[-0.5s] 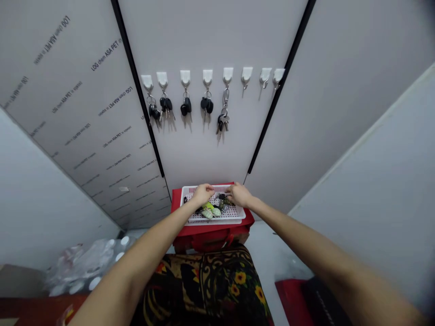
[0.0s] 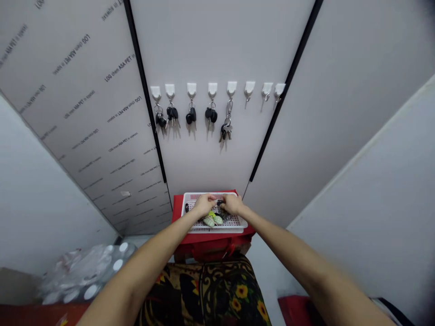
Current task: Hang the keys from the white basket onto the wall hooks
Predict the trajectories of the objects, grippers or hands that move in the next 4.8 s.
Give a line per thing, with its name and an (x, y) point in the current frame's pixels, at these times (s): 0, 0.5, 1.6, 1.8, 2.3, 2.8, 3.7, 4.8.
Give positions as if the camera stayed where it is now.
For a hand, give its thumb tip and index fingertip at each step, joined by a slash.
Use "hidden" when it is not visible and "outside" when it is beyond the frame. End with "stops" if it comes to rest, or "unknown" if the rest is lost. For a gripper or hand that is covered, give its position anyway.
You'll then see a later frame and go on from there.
key bunch with olive-gold charm: (222, 206) (225, 193) (237, 177) (236, 176) (235, 174) (251, 134) (244, 118) (242, 122)
left hand: (215, 203)/(216, 200) (223, 198)/(227, 191) (229, 174)/(229, 175) (229, 169)/(228, 169) (233, 163)/(232, 162) (240, 138)/(244, 138) (236, 139)/(239, 129) (209, 197)/(212, 193)
right hand: (222, 204)/(223, 203) (227, 190)/(230, 191) (252, 167)/(255, 171) (252, 169)/(253, 172) (236, 172)/(234, 173) (254, 119)/(254, 123) (256, 107)/(254, 106) (208, 202)/(207, 205)

